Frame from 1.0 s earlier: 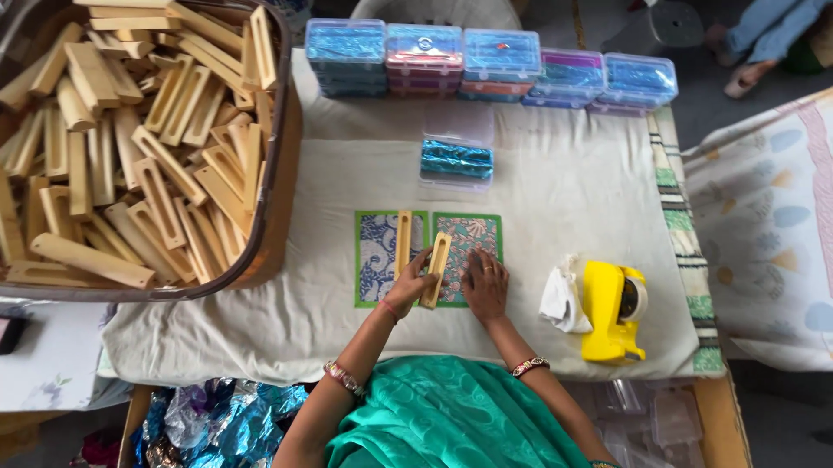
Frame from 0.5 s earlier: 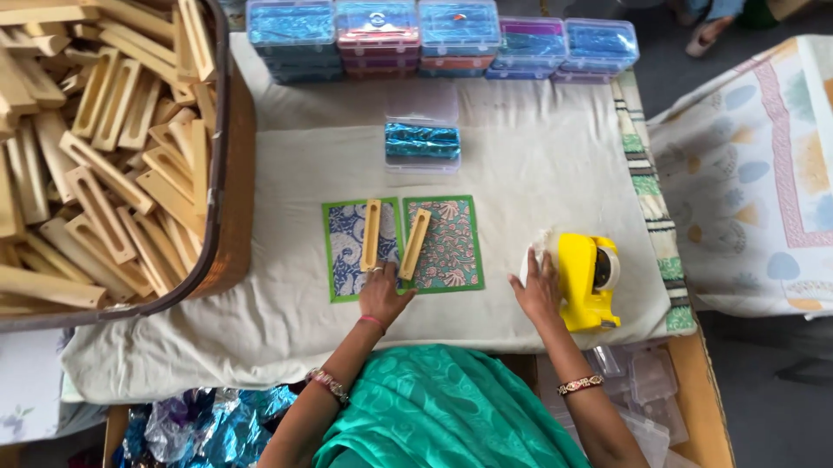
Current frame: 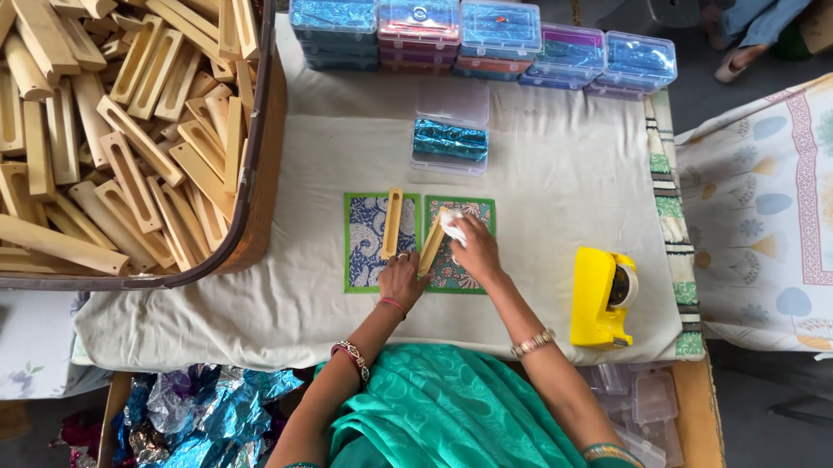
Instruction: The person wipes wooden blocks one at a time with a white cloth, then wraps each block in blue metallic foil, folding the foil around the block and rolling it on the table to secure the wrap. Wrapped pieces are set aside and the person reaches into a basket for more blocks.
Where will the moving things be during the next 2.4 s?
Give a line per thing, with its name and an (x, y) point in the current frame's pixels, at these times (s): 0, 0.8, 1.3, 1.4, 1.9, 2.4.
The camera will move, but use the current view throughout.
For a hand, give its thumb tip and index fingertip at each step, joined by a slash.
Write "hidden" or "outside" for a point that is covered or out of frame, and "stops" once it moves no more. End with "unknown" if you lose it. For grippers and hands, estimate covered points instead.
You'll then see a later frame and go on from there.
white cloth: (454, 226) (457, 222) (454, 224) (454, 223) (430, 253) (459, 215)
right hand: (455, 239)/(452, 225) (455, 230)/(444, 228) (448, 231)/(440, 231) (450, 226)/(443, 226) (445, 264)/(431, 251) (455, 238)/(454, 214)

